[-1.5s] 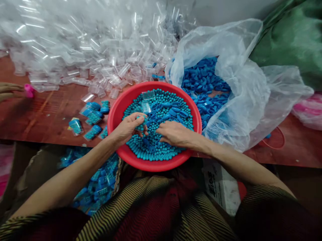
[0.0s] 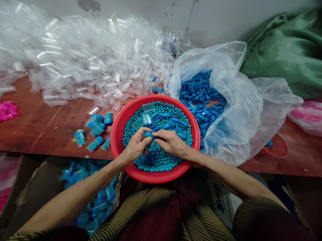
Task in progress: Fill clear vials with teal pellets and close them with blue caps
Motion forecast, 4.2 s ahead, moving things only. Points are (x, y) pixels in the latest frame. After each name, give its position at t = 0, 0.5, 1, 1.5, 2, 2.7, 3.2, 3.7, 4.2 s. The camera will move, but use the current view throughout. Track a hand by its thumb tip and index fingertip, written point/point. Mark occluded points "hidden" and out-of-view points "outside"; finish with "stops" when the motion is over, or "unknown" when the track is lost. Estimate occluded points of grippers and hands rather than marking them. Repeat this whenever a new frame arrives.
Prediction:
clear vial with teal pellets: (146, 141) (148, 140) (148, 139) (148, 137) (91, 126) hidden hidden hidden hidden
blue cap: (148, 135) (151, 134) (147, 134) (148, 133) (94, 122) hidden hidden hidden hidden
clear vial: (146, 118) (146, 118) (146, 118) (146, 118) (146, 118) (147, 119) (150, 125) (154, 131) (159, 131)
left hand: (155, 137)/(152, 133) (157, 139)/(155, 130) (157, 136)/(154, 133) (158, 133)/(154, 131) (98, 125)/(95, 115) (143, 127)/(141, 121) (149, 139)/(151, 136) (159, 130)/(156, 126) (162, 128)/(160, 126)
right hand: (156, 141)/(151, 140) (155, 141)/(151, 135) (147, 154)/(147, 130) (146, 150)/(147, 130) (148, 151)/(151, 149) (157, 157)/(151, 161) (162, 151)/(162, 155) (164, 143)/(163, 141) (169, 126)/(167, 124)

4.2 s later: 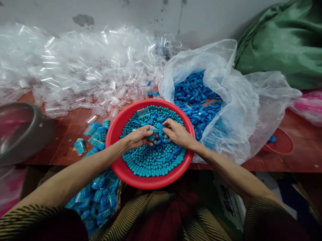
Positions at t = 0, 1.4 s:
blue cap: (160, 128) (152, 134)
right hand: (163, 130)/(161, 129) (157, 137)/(156, 141)

